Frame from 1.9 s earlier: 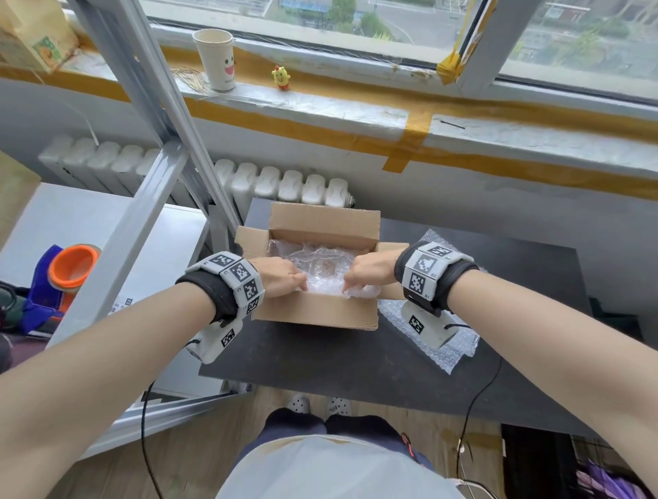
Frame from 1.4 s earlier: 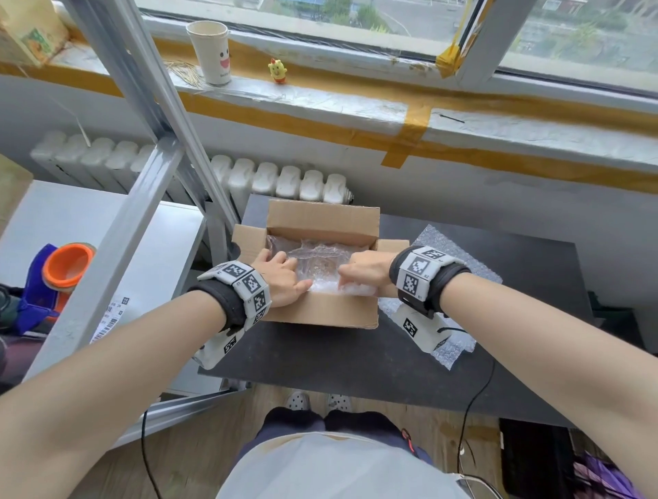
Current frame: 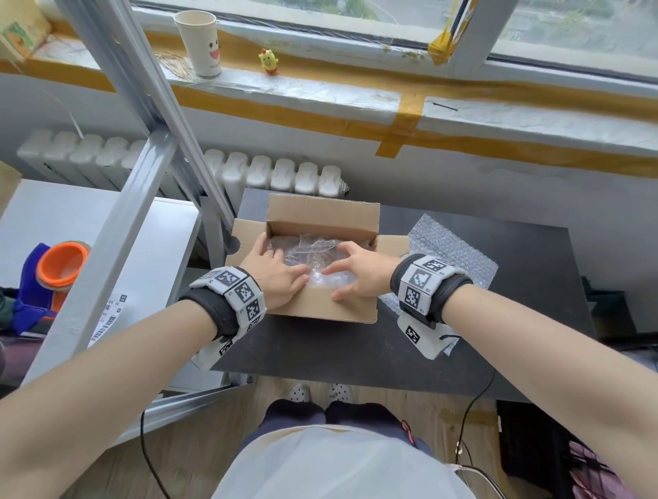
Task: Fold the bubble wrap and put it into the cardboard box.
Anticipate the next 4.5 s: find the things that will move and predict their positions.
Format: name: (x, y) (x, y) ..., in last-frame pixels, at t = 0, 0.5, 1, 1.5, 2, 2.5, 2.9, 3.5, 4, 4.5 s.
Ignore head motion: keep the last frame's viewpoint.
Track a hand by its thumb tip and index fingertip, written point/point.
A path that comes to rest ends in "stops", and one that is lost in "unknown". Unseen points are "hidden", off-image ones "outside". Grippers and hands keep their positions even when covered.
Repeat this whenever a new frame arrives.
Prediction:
clear bubble wrap sheet: (444, 255) (444, 255) (444, 255) (439, 269) (440, 270) (478, 269) (475, 210) (331, 232) (321, 239) (322, 237)
left hand: (308, 272)/(310, 268) (324, 250)/(329, 240) (445, 266)/(468, 249) (418, 296)/(435, 265) (423, 296)/(426, 291) (452, 264)/(473, 254) (424, 212)/(451, 206) (261, 271)/(283, 260) (299, 271)/(299, 261) (291, 272)/(298, 263)
right hand: (330, 296)/(322, 272) (342, 275)/(337, 256) (462, 274)/(461, 257) (457, 308)/(462, 275) (462, 308)/(467, 302) (526, 269)/(523, 266) (528, 222)/(529, 217) (365, 254)/(361, 247) (323, 269)/(316, 245) (320, 248)/(328, 198)

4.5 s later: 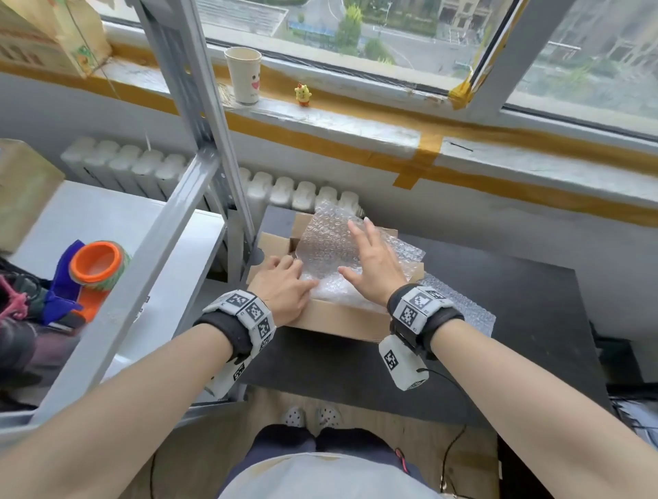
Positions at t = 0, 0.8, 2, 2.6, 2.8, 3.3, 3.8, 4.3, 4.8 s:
clear bubble wrap sheet: (341, 257) (341, 264) (337, 278) (336, 279) (336, 279) (333, 277) stops
left hand: (310, 287)/(316, 280) (291, 280)/(303, 270) (302, 285)/(309, 263) (296, 281)/(317, 260) (295, 284)/(311, 260) (317, 289)/(306, 287) (312, 312)/(316, 290) (312, 312)/(318, 293) (324, 322)/(317, 287)
right hand: (340, 267)/(351, 221) (333, 293)/(310, 265) (358, 294)/(350, 261) (374, 305)/(358, 266) (375, 306)/(363, 270) (343, 302)/(360, 271) (350, 303)/(359, 268) (336, 293)/(337, 261) (331, 291)/(329, 269)

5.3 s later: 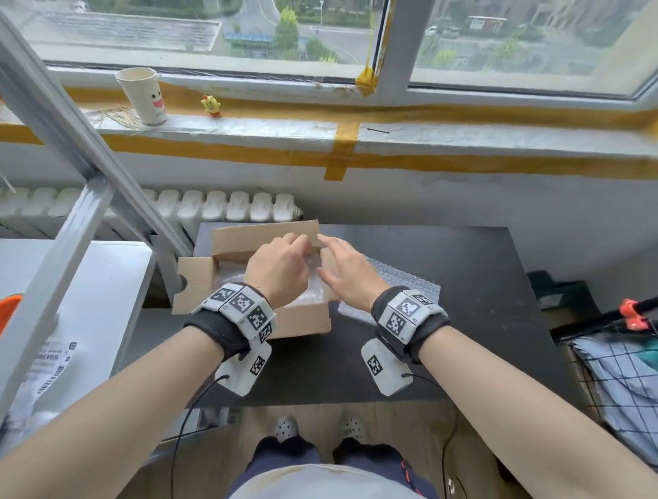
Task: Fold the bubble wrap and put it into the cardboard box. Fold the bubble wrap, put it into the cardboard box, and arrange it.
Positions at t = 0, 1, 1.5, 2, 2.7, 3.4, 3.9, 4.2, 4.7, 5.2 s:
clear bubble wrap sheet: (399, 288) (395, 291) (433, 276) (378, 198) (267, 260) (270, 269) (271, 281) stops
left hand: (302, 257)/(307, 249) (361, 316)/(378, 294) (391, 292)/(410, 280) (313, 216)/(342, 203) (222, 315)/(242, 303) (242, 307)/(255, 277) (239, 306)/(254, 267) (243, 309)/(256, 250) (239, 301)/(248, 277) (230, 300)/(251, 264)
right hand: (320, 267)/(321, 234) (414, 331)/(404, 310) (456, 288)/(451, 277) (410, 218)/(403, 207) (316, 297)/(303, 292) (290, 293)/(282, 260) (287, 297)/(275, 265) (290, 298)/(283, 253) (287, 295)/(295, 266) (304, 290)/(297, 254)

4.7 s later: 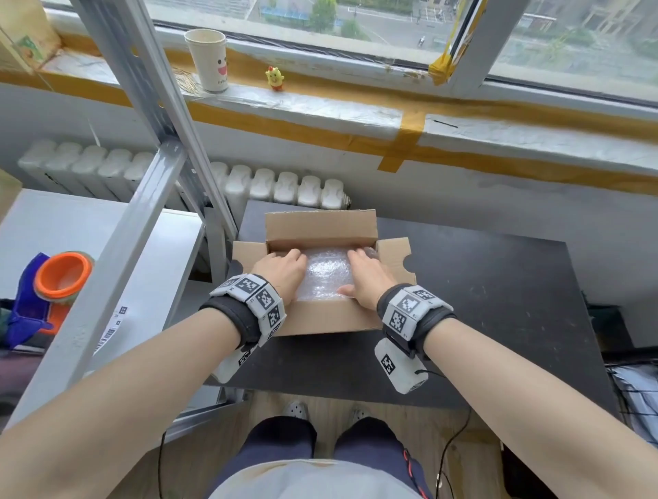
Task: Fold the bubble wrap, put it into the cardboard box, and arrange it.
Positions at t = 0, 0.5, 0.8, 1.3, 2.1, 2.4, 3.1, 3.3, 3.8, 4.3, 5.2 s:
clear bubble wrap sheet: (326, 274) (327, 274) (327, 275) (323, 274) (313, 267) (317, 267) (322, 276) (325, 275) (324, 273) (326, 277) (323, 267)
left hand: (290, 287)/(300, 263) (282, 284)/(303, 250) (277, 281)/(306, 251) (276, 275)/(302, 252) (327, 309)/(317, 294) (315, 295)/(312, 297) (294, 291)/(319, 254) (293, 289)/(317, 252) (286, 286)/(316, 248) (273, 279)/(314, 249) (291, 341)/(293, 295)
right hand: (339, 287)/(349, 258) (360, 284)/(353, 245) (369, 289)/(360, 253) (365, 287)/(362, 264) (319, 293)/(341, 259) (326, 287)/(327, 251) (321, 296)/(328, 253) (321, 295)/(331, 251) (333, 297)/(343, 253) (371, 292)/(350, 255) (352, 341)/(356, 292)

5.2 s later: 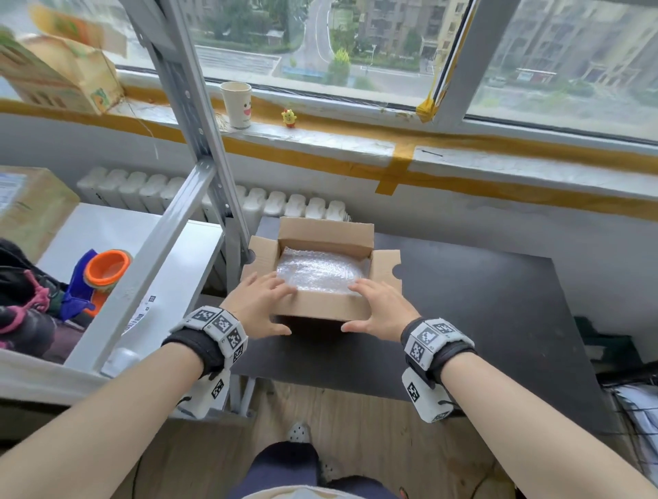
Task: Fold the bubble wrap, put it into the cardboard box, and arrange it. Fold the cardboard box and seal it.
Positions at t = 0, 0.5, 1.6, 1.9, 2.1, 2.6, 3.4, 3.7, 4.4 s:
left hand: (292, 324)/(295, 286) (270, 310)/(280, 280) (283, 311)/(284, 265) (287, 284)/(275, 259) (290, 271)/(276, 250) (305, 289)/(306, 276) (307, 286)/(307, 279) (308, 285)/(306, 268) (318, 277)/(317, 250)
right hand: (344, 324)/(349, 285) (365, 318)/(362, 287) (355, 321)/(360, 277) (352, 289)/(360, 270) (355, 272)/(366, 257) (345, 267)/(361, 235) (334, 259)/(337, 245) (330, 279)/(339, 250) (333, 283)/(339, 263)

